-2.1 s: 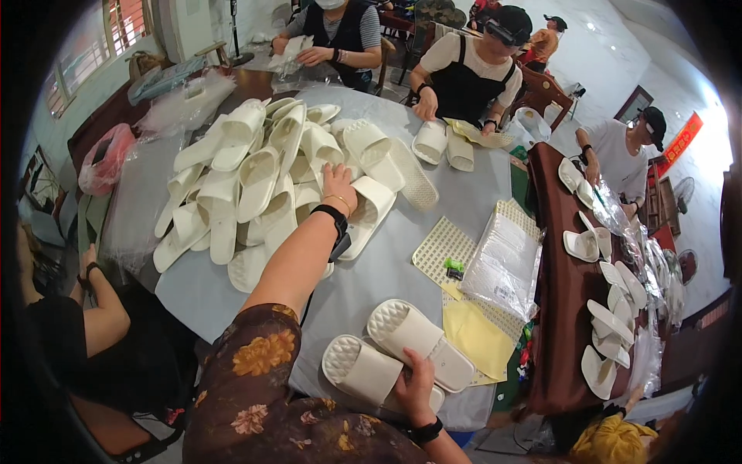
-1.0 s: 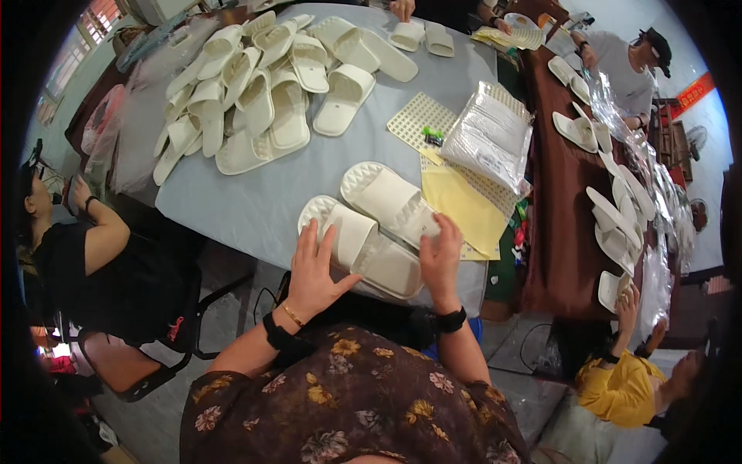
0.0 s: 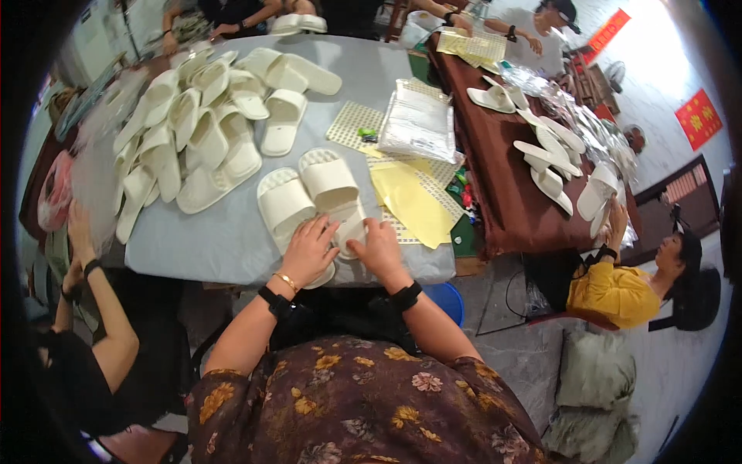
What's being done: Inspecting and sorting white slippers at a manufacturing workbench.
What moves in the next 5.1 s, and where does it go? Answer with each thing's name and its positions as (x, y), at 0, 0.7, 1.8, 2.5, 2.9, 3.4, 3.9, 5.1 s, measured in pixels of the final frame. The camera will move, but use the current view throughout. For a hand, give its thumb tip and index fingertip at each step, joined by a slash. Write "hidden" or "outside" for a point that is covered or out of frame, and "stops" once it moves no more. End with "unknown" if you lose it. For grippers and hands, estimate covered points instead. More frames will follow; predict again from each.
right hand: (350, 243)/(367, 225) (398, 208)/(400, 203) (425, 194)/(427, 187) (425, 192)/(426, 188) (432, 195)/(431, 190) (423, 191)/(423, 188) (422, 175)/(421, 172) (422, 181)/(422, 176)

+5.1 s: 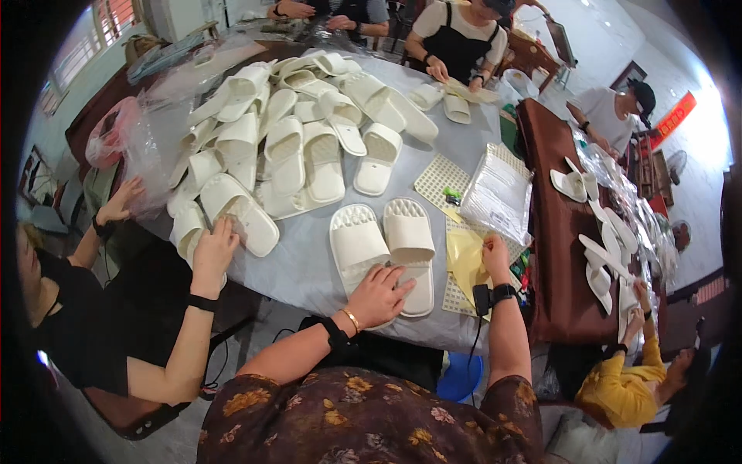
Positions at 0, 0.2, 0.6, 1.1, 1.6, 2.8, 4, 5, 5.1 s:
white slipper, left foot: (359, 253) (360, 253) (362, 253) (358, 254) (355, 248) (357, 247) (359, 258) (257, 74) hidden
white slipper, right foot: (409, 253) (409, 253) (409, 253) (409, 253) (409, 253) (408, 251) (409, 258) (301, 84) (256, 131)
right hand: (485, 248)/(486, 243) (485, 247)/(485, 242) (487, 246)/(487, 242) (484, 247)/(485, 243) (481, 246)/(483, 243) (417, 273)/(415, 263) (438, 282)/(443, 278) (440, 282)/(441, 280) (508, 281)/(513, 277)

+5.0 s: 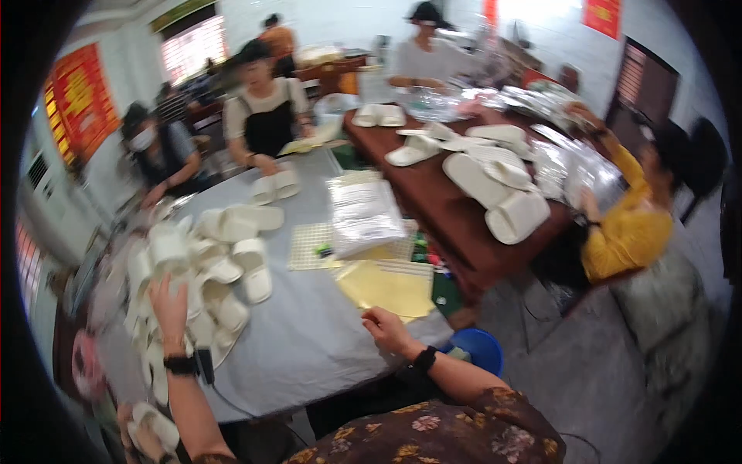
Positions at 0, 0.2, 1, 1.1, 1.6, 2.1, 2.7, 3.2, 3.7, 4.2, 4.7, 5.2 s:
white slipper, right foot: (170, 255) (168, 306) stops
white slipper, left foot: (517, 217) (517, 217) (521, 177) (517, 163) (329, 313) (283, 376) (295, 354) (285, 349) stops
white slipper, right foot: hidden hidden (531, 184) (526, 173) (342, 315) (330, 346) (338, 326) stops
left hand: (188, 287)/(175, 274) (228, 318)/(213, 300) (302, 369)/(289, 355) (310, 369)/(296, 353) (311, 366)/(304, 340) (270, 374)/(272, 365) (293, 354)/(267, 346) (345, 364)/(335, 345) (353, 360)/(338, 339) (353, 360)/(338, 340) (353, 360)/(338, 339) (347, 361)/(335, 344)
right hand: (370, 319)/(372, 316) (422, 276)/(423, 269) (533, 171)/(533, 167) (533, 167)/(532, 157) (365, 319)/(348, 288) (348, 338)/(348, 319) (351, 318)/(348, 303) (365, 340)/(361, 337) (364, 342)/(365, 340) (353, 334)/(356, 332) (353, 326)/(356, 319) (364, 326)/(363, 320)

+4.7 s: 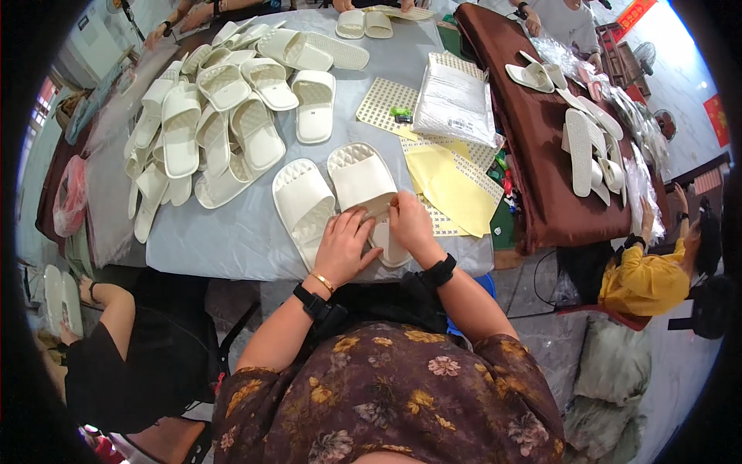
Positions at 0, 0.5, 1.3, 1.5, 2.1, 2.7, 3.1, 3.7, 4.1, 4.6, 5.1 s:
white slipper, left foot: (305, 209) (305, 209) (312, 207) (315, 209) (273, 162) (213, 131) (176, 111) (176, 111) (176, 111) (176, 111) hidden
white slipper, right foot: (368, 197) (371, 202) (372, 200) (371, 201) (316, 176) (250, 128) (215, 102) stops
white slipper, right foot: (579, 152) (579, 152) (579, 152) (579, 152) (579, 152) (579, 152) (579, 152) (573, 149) (585, 147) (635, 158) (521, 104)
white slipper, left foot: hidden hidden hidden hidden hidden hidden (598, 141) (598, 141) (597, 139) (592, 145) (402, 176)
left hand: (378, 249)/(372, 220) (371, 248)/(367, 224) (365, 235)/(348, 214) (368, 228)/(347, 207) (311, 182)/(280, 169) (203, 32)/(116, 5) (342, 227)/(339, 184) (345, 254)/(331, 226) (349, 254)/(336, 227) (346, 251)/(332, 223) (365, 235)/(329, 184)
right hand: (390, 210)/(395, 204) (401, 215)/(403, 208) (410, 220)/(411, 217) (411, 226)/(412, 221) (412, 219)/(413, 217) (410, 221)/(411, 220) (440, 200)/(438, 196) (567, 182)/(595, 180) (577, 172)/(590, 174) (631, 176)/(626, 169) (552, 188)/(525, 164)

